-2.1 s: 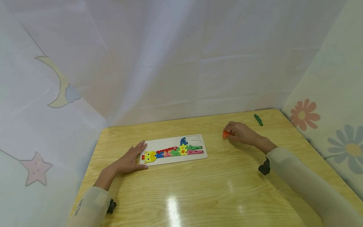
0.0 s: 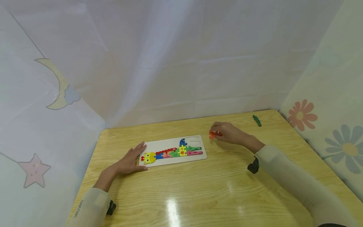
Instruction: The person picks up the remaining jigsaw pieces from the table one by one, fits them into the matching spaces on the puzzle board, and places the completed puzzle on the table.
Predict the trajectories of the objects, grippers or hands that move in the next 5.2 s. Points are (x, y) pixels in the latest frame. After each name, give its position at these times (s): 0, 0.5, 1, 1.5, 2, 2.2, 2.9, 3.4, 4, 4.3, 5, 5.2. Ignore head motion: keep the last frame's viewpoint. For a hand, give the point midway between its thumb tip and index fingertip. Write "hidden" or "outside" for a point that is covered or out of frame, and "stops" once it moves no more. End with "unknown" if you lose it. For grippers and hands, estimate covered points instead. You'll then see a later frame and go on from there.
orange jigsaw piece: (214, 134) (210, 135) (206, 136) (203, 136) (199, 136) (198, 136) (194, 138) (192, 139) (190, 140) stops
right hand: (216, 136) (212, 137) (208, 137) (204, 138) (201, 139) (200, 139) (195, 140) (193, 141) (192, 142) stops

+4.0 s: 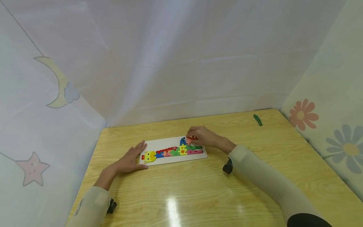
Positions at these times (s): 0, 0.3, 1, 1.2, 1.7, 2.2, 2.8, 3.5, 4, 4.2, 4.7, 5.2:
right hand: (192, 141) (192, 142) (192, 143) (192, 143) (192, 143) (193, 142) (198, 140) (205, 139) (211, 137) (214, 137) (222, 136) (230, 135)

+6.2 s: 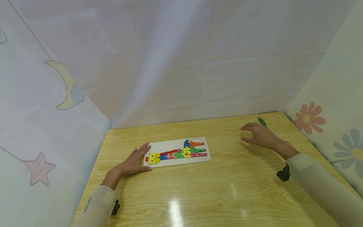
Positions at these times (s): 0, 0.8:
right hand: (246, 135) (256, 129)

